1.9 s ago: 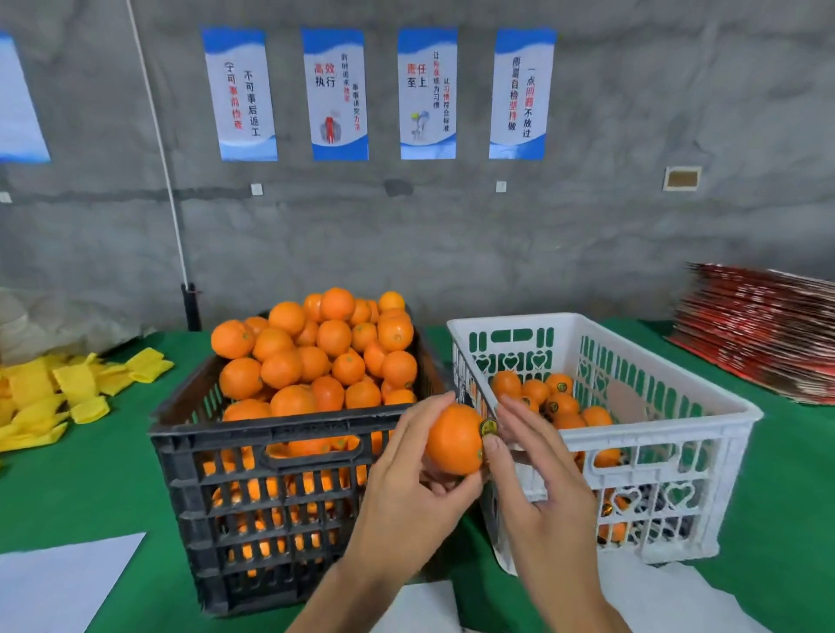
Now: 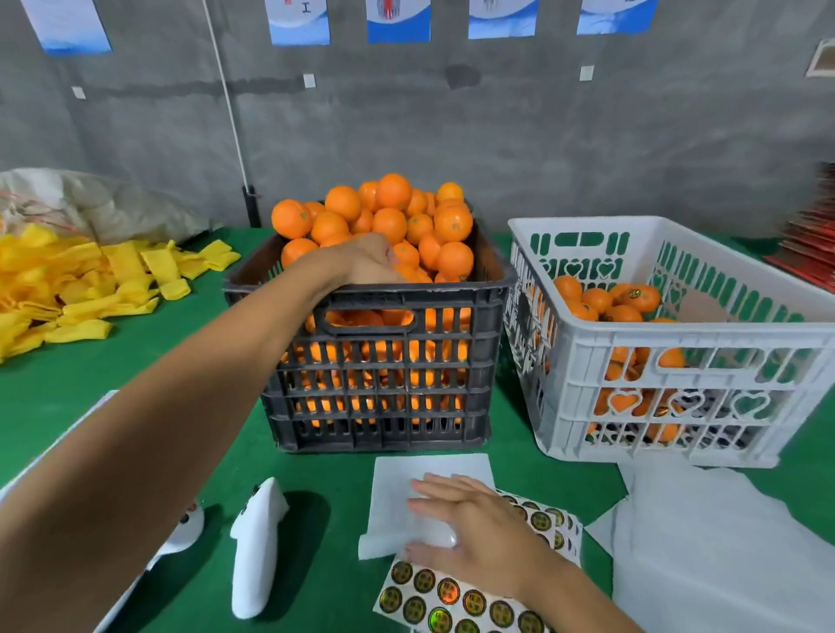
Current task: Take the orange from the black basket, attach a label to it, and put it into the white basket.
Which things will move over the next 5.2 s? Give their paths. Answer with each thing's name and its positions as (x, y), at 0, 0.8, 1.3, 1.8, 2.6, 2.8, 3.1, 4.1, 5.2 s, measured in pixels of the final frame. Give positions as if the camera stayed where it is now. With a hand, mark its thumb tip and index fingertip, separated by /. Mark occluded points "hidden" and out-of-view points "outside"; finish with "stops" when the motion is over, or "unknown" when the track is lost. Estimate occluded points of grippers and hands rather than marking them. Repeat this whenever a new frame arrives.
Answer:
orange: hidden (526, 483) (428, 477) (432, 480) (432, 474) (432, 474) (431, 479) (440, 467) (610, 274)
white backing sheet: (424, 499) (630, 551) (613, 515) stops
sheet of round holographic stickers: (463, 594) (463, 594) (475, 585) (479, 582) (457, 550) stops
left hand: (401, 279)/(387, 268) (543, 523)/(533, 451) (456, 502)/(430, 442) (453, 502)/(428, 451) (455, 502)/(430, 443) (456, 502)/(432, 441) (454, 508)/(442, 440) (457, 498)/(453, 432) (589, 281)/(591, 230)
right hand: (402, 548)/(400, 490) (599, 595)/(611, 512) (441, 578)/(460, 469) (453, 532)/(451, 500) (483, 452)/(487, 465) (459, 461)/(467, 467) (448, 486)/(455, 478) (460, 429)/(450, 445) (635, 252)/(616, 247)

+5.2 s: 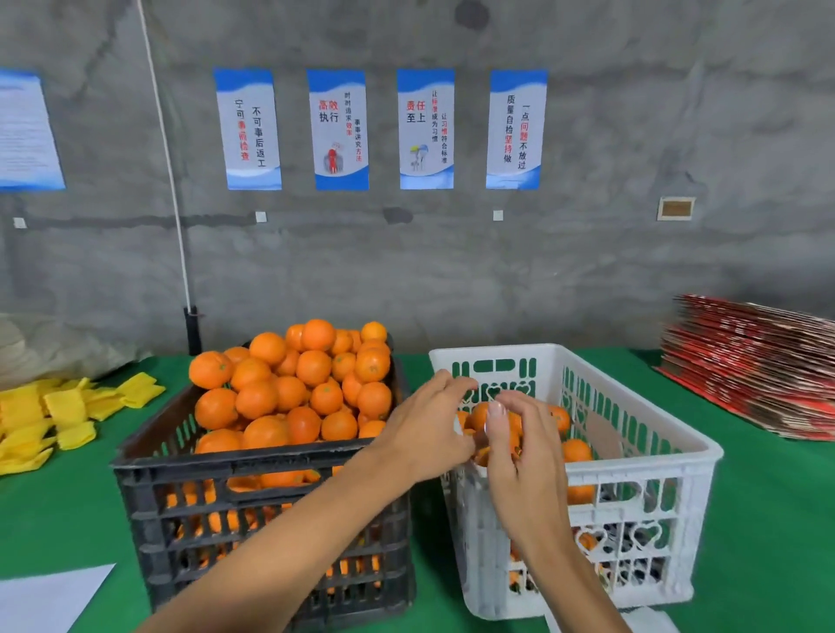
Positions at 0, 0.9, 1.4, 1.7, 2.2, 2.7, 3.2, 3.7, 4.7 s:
orange: (257, 399) (256, 397) (271, 361) (250, 414) (340, 597) (333, 614) (360, 539) (470, 418) hidden
left hand: (480, 428)/(478, 379) (260, 413)/(265, 365) (279, 384)/(276, 339) (271, 440)/(235, 392) (360, 631)/(332, 571) outside/(324, 585) (383, 576)/(354, 508) (452, 454)/(458, 399) (346, 395)/(326, 350)
right hand: (502, 411)/(493, 400) (308, 388)/(339, 438) (307, 381)/(320, 421) (312, 420)/(311, 451) (351, 579)/(346, 547) (341, 609)/(357, 576) (353, 570)/(389, 510) (446, 430)/(485, 418) (384, 458)/(402, 419)

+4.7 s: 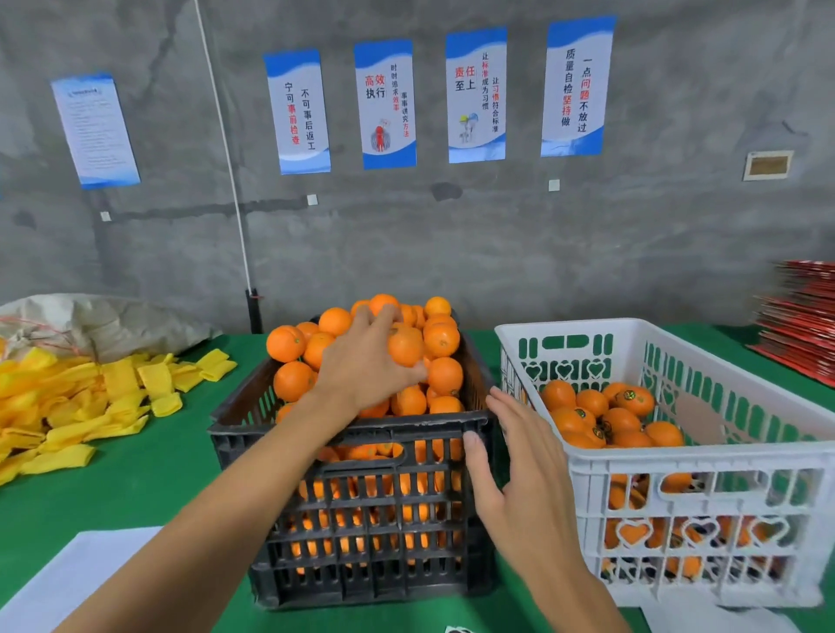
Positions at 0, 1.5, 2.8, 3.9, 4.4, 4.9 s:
orange: (404, 345) (426, 613) (425, 612) (433, 547) (615, 421) (615, 421)
left hand: (424, 369)/(402, 323) outside/(396, 565) outside/(402, 567) (458, 601)/(423, 516) (519, 391)/(521, 360) (315, 424)/(311, 399)
right hand: (474, 434)/(489, 394) outside outside (454, 577)/(447, 543) (561, 379)/(565, 354) (464, 443)/(474, 403)

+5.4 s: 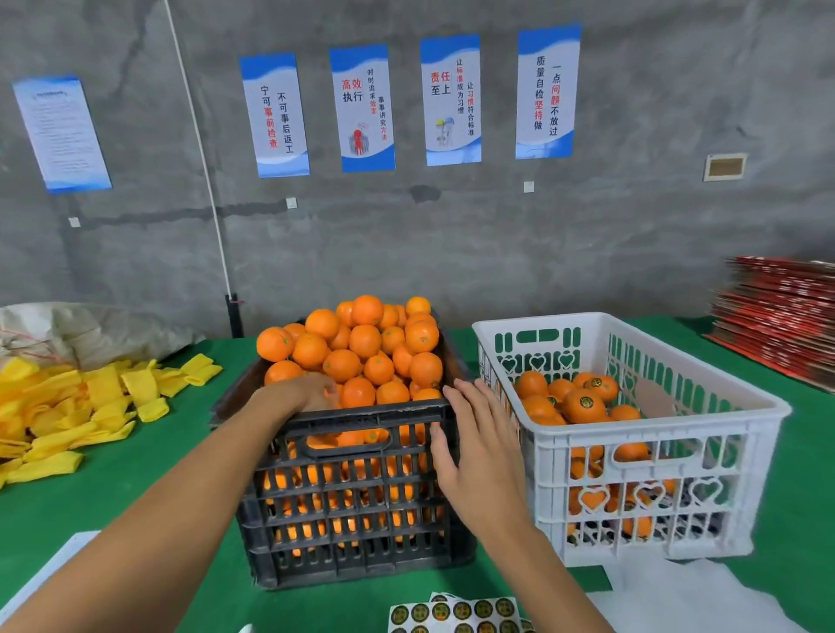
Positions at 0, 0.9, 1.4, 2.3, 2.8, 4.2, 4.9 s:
orange: hidden (418, 570) (418, 573) (451, 472) hidden hidden hidden
orange: hidden hidden hidden hidden (394, 390) (407, 589) (403, 582)
sheet of round holographic stickers: (454, 616) (454, 616) outside (443, 619) (443, 619) (443, 619) outside
left hand: (337, 409)/(332, 395) (429, 571)/(414, 550) (427, 580)/(413, 547) (462, 506)/(441, 443) (405, 401)/(395, 408) (425, 611)/(414, 567) (417, 594)/(404, 550)
right hand: (439, 428)/(451, 391) outside/(449, 597) (444, 625)/(450, 628) (432, 496)/(468, 442) (499, 428)/(496, 404) outside/(434, 594) outside/(429, 607)

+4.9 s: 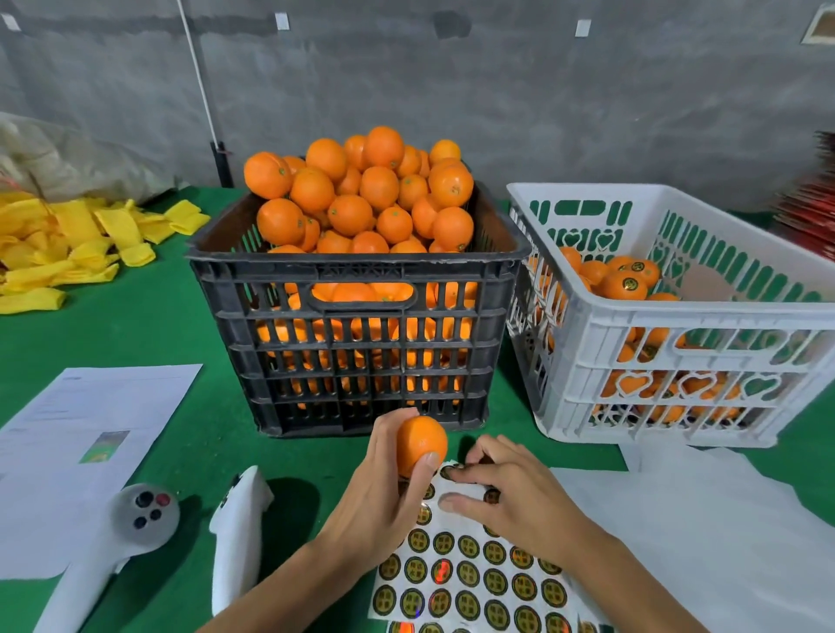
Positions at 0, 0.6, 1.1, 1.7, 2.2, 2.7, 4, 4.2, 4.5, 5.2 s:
sheet of round holographic stickers: (470, 555) (468, 569) (469, 571) (469, 572) (469, 570) (468, 569) (456, 482) stops
left hand: (435, 458)/(422, 415) (430, 456)/(420, 420) (422, 449)/(414, 418) (423, 447)/(415, 417) (422, 447)/(415, 417) (422, 447)/(415, 418) (454, 189)/(451, 187) (354, 262)/(340, 261) (321, 267)/(318, 253) (372, 223)/(381, 166)
right hand: (440, 501)/(439, 466) (432, 494)/(437, 469) (434, 495)/(437, 472) (433, 489)/(437, 473) (434, 497)/(441, 472) (450, 460)/(464, 489) (582, 261)/(593, 224) (480, 268)/(486, 229) (456, 261)/(448, 240) (451, 260)/(445, 240)

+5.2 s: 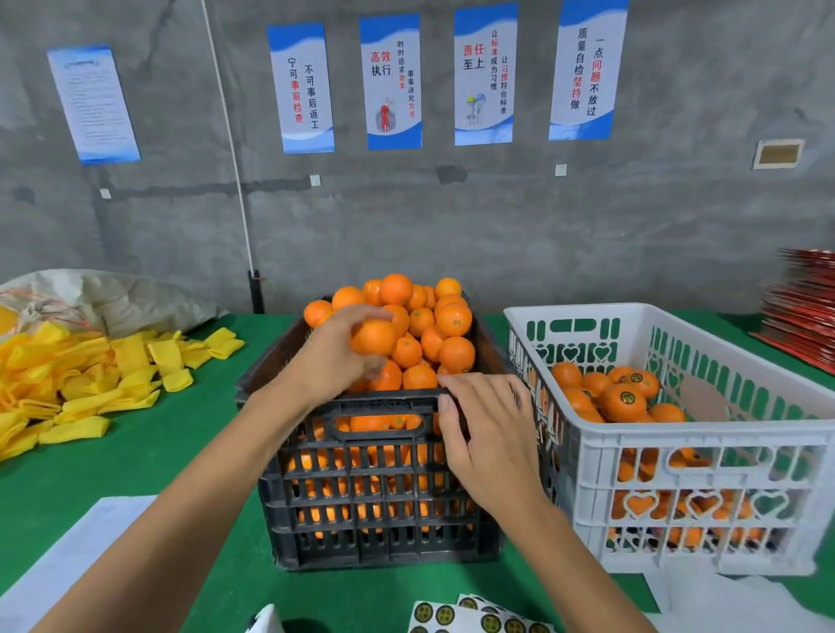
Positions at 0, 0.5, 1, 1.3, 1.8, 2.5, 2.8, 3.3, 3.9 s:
orange: (373, 337) (429, 520) (434, 582) (438, 582) (445, 572) (611, 342) hidden hidden hidden
orange: hidden hidden hidden hidden hidden hidden hidden (365, 348) (452, 574)
sheet of round holographic stickers: (467, 619) (467, 619) (467, 619) outside (485, 621) stops
left hand: (385, 360)/(392, 317) (449, 541)/(417, 476) (445, 585)/(421, 550) (450, 586)/(432, 554) (456, 583)/(437, 541) (600, 357)/(596, 314) (355, 367)/(347, 359) (362, 367)/(369, 332) (478, 603)/(451, 537)
right hand: (450, 395)/(445, 376) (455, 550)/(454, 495) outside/(479, 610) (486, 622)/(487, 629) (462, 559)/(462, 567) (607, 372)/(637, 340) (514, 416)/(513, 397) (491, 439)/(487, 420) (489, 598)/(481, 567)

